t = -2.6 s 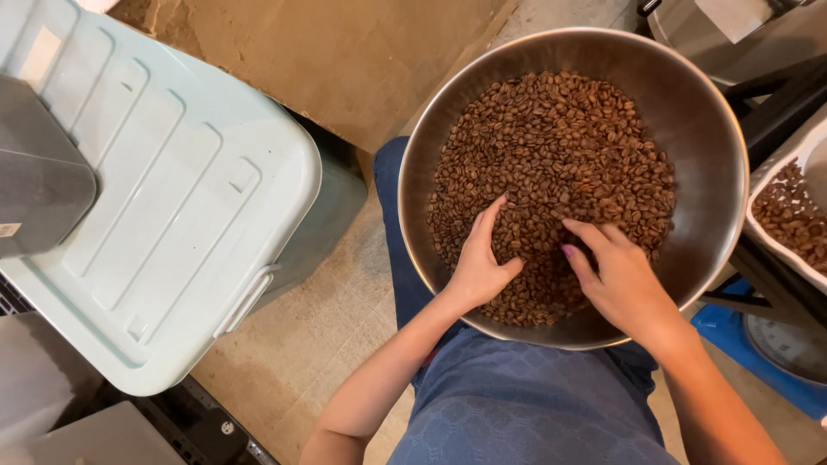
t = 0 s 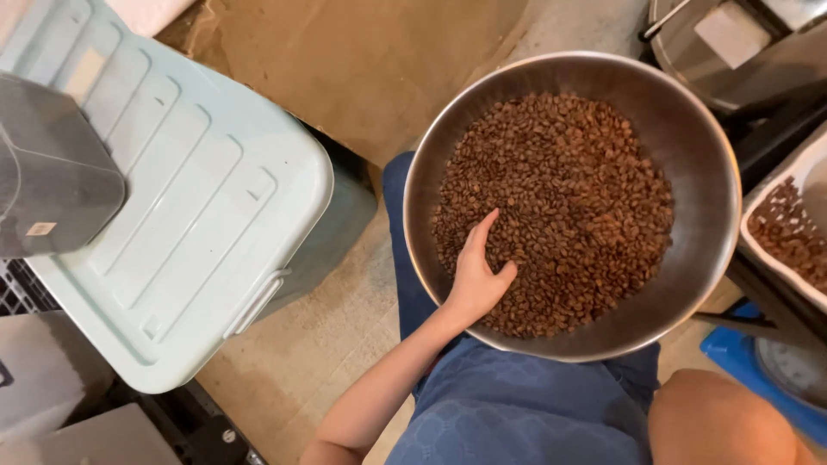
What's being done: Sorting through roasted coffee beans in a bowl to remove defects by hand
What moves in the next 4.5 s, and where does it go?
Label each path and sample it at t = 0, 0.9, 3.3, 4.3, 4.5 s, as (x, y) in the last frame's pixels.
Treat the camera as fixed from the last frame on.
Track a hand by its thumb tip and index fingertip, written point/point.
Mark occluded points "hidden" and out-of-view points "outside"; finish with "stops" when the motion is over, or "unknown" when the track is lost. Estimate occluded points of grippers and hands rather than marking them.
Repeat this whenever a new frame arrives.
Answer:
left hand: (511, 260)/(496, 205) (502, 264)/(489, 210) (472, 240)/(461, 199) (483, 147)/(494, 162) (486, 152)/(494, 168)
right hand: outside/(319, 32) (482, 430)/(482, 424) (769, 239)/(761, 234) (622, 184)/(611, 171) (614, 185)/(603, 179)

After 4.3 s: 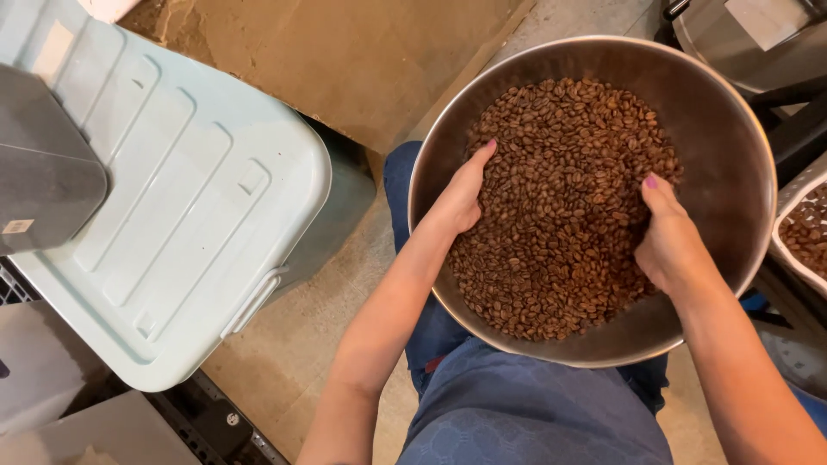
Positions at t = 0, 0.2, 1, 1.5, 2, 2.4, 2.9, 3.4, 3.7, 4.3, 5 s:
defective coffee bean: hidden hidden (518, 194) (531, 183) (563, 184) hidden hidden hidden hidden hidden hidden
left hand: (495, 138)/(505, 153) (498, 145)/(504, 160) (506, 142)/(494, 164) (510, 139)/(495, 162) (496, 156)/(508, 166) (495, 160)/(510, 167) (494, 161)/(514, 168) (495, 163)/(514, 168) (495, 161)/(508, 169) stops
right hand: (646, 182)/(632, 166) (637, 182)/(623, 173) (527, 195)/(522, 187) (536, 185)/(530, 186) (565, 185)/(561, 185) (785, 200)/(767, 220) unknown

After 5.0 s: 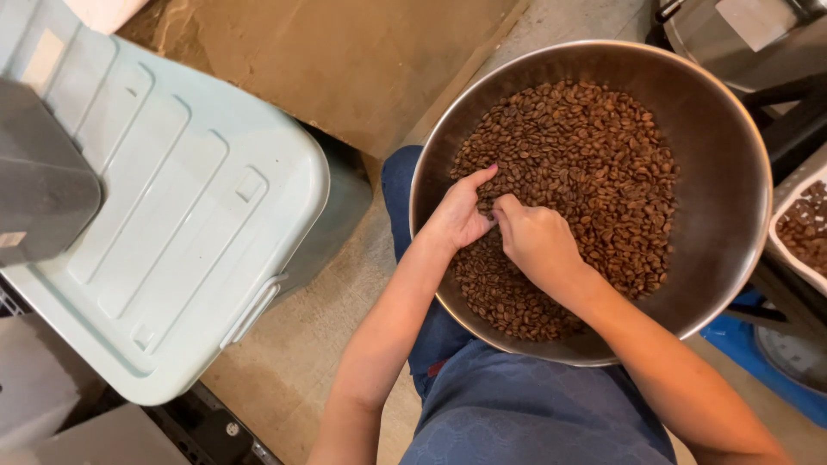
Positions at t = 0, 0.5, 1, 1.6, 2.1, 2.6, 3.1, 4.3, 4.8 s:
left hand: (494, 164)/(508, 172) (497, 169)/(508, 172) (498, 170)/(511, 170) (499, 172)/(513, 172) (499, 174)/(514, 171) (501, 173)/(513, 172) (501, 174)/(515, 171) (487, 182)/(492, 166) (474, 199)/(454, 172)
right hand: (504, 212)/(502, 215) (669, 247)/(649, 251) outside/(814, 215) outside (638, 300)/(627, 293) (622, 296)/(630, 306) (610, 298)/(601, 287) (809, 243)/(811, 252) (589, 242)/(617, 205)

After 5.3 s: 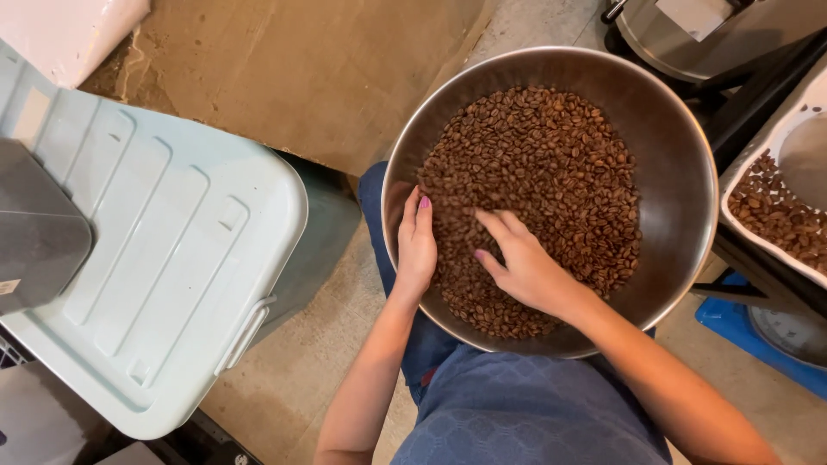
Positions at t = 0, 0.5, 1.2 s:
left hand: (425, 194)/(414, 184) (424, 200)/(413, 188) (426, 191)/(431, 184)
right hand: (482, 251)/(475, 211) (554, 181)/(547, 165) (695, 164)/(685, 163)

